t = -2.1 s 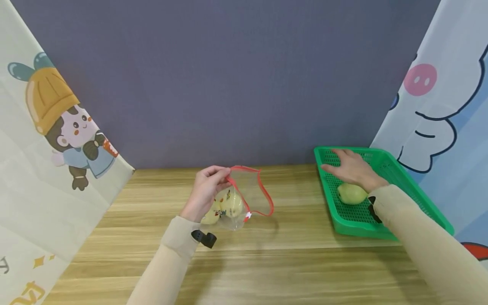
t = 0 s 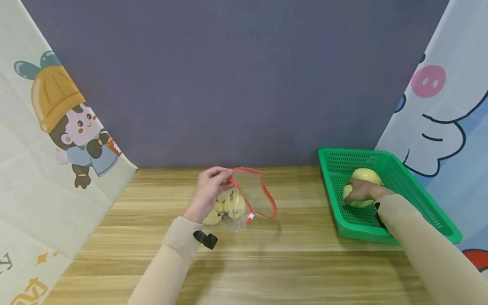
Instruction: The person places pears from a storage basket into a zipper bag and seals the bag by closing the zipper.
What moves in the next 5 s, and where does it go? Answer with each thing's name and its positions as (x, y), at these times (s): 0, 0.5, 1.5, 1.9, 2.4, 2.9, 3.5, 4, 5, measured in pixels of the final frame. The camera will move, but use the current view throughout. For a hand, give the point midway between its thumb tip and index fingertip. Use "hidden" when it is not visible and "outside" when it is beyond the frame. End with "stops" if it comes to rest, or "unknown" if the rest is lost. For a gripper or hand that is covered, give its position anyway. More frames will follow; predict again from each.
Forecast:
yellow pear: (357, 196) (352, 184) (348, 171) (345, 169) (343, 165) (341, 164) (333, 162) (323, 165) (304, 172)
right hand: (351, 194) (346, 181) (344, 168) (341, 164) (339, 160) (337, 159) (328, 159) (319, 163) (300, 174)

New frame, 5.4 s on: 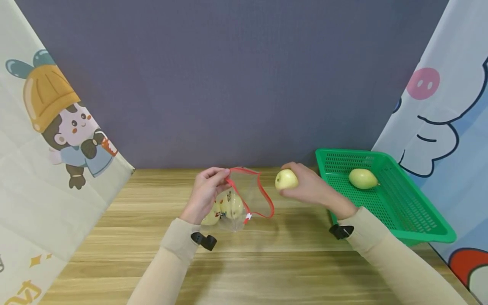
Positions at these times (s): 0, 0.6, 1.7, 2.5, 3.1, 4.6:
yellow pear: (287, 181) (277, 187) (263, 194) (259, 195) (233, 216) (233, 216)
right hand: (283, 181) (274, 189) (259, 196) (254, 196) (252, 193) (271, 196)

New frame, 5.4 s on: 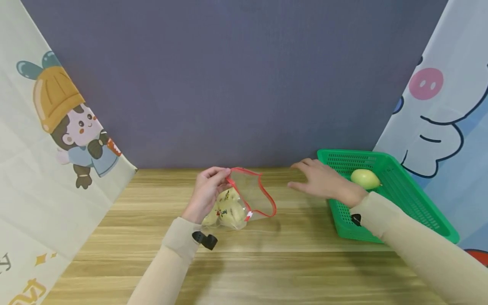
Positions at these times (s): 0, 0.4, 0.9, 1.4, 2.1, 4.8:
yellow pear: (365, 179) (365, 179) (365, 179) (365, 179) (365, 179) (357, 189)
right hand: (292, 176) (306, 164) (319, 155) (328, 151) (339, 154) (354, 183)

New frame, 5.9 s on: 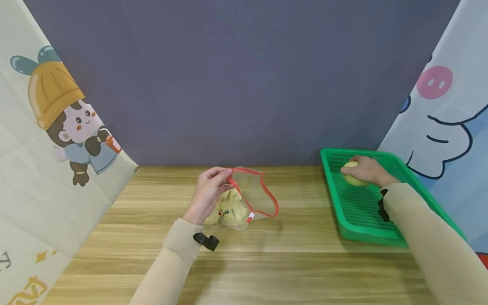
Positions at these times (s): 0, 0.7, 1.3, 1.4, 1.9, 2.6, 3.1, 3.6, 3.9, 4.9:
clear zipper bag with red seal: (242, 200) (250, 187) (249, 187) (249, 187) (236, 203) (235, 203) (236, 203) (233, 204) stops
yellow pear: (355, 174) (345, 153) (335, 149) (332, 149) (320, 170) (302, 172) (291, 176) (281, 180) (275, 186) (256, 191)
left hand: (233, 171) (238, 162) (237, 162) (237, 162) (226, 173) stops
right hand: (350, 166) (340, 146) (329, 142) (327, 143) (315, 162) (297, 168) (285, 171) (274, 176) (269, 181) (250, 189)

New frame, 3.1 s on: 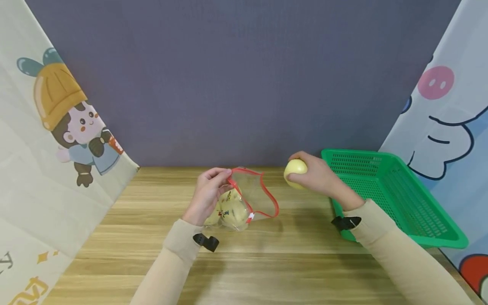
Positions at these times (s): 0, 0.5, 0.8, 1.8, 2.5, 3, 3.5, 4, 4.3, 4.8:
yellow pear: (297, 174) (286, 178) (281, 183) (263, 189) (256, 194) (253, 210) stops
right hand: (290, 169) (281, 174) (276, 179) (257, 187) (249, 190) (252, 189) (263, 185) (263, 188) (259, 190) (260, 185)

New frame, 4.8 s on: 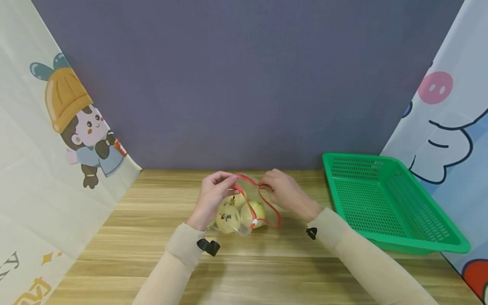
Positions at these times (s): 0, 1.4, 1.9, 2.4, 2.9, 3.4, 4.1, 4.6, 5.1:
clear zipper bag with red seal: (244, 205) (236, 203) (238, 200) (251, 188) (249, 193) (256, 189) (262, 191) stops
yellow pear: (229, 219) (229, 219) (229, 219) (236, 217) (236, 215) (246, 214) (246, 208) stops
yellow pear: (254, 214) (254, 214) (254, 214) (252, 202) (260, 204) (270, 211) (271, 208) stops
left hand: (239, 178) (253, 237) (250, 222) (240, 200) (228, 183) (221, 174) (219, 168) (220, 164) (222, 159)
right hand: (261, 188) (265, 182) (268, 176) (274, 165) (282, 157) (297, 153) (316, 156) (321, 158) (319, 154)

